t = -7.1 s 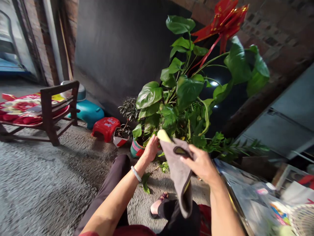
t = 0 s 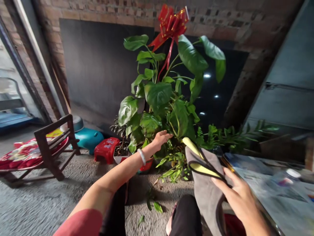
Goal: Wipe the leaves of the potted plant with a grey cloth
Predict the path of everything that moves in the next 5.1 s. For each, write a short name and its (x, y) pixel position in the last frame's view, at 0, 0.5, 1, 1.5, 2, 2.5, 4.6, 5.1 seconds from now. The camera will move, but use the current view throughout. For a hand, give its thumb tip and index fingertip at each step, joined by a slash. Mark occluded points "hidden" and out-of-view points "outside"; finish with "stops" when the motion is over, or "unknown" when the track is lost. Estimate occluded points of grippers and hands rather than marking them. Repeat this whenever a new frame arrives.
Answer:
grey and yellow cloth: (206, 178) (187, 137) (190, 137) (188, 129) (203, 178) (229, 139) (187, 171) (180, 178)
right hand: (212, 176)/(213, 170) (193, 138)/(190, 133) (195, 137)/(193, 134) (194, 133)/(192, 128) (211, 175)/(208, 168) (237, 139)/(238, 131) (193, 163)/(185, 153) (189, 174)/(180, 163)

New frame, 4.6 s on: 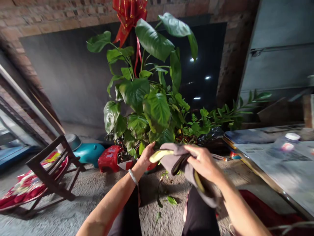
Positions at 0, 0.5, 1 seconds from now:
grey and yellow cloth: (183, 164) (178, 173) (166, 162)
right hand: (187, 155)/(178, 145) (186, 166)/(175, 158) (177, 162)/(167, 154)

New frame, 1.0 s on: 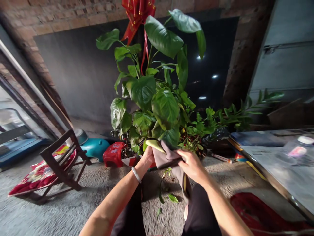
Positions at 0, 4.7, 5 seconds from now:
grey and yellow cloth: (169, 159) (144, 143) (143, 108)
left hand: (159, 140)/(162, 139) (135, 131)/(133, 132) (136, 132)/(133, 133)
right hand: (181, 160)/(171, 151) (151, 137)/(144, 132) (155, 116)/(148, 108)

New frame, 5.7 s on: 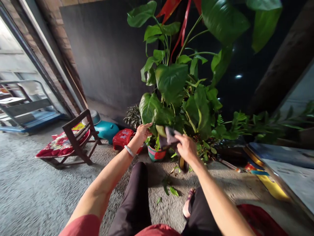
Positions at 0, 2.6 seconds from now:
grey and yellow cloth: (172, 139) (166, 158)
right hand: (181, 142)/(174, 136) (169, 153)/(169, 151)

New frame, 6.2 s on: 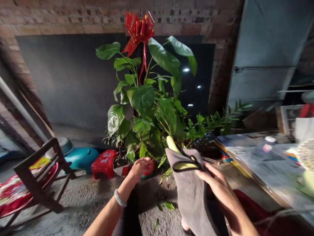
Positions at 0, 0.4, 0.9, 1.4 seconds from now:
grey and yellow cloth: (190, 184) (195, 127) (182, 117) (178, 122)
left hand: (153, 159)/(150, 160) (169, 123)/(164, 120) (164, 133)/(159, 136) (159, 137)/(153, 141)
right hand: (197, 166)/(194, 162) (202, 135)/(202, 132) (192, 129)/(188, 125) (185, 126)/(185, 126)

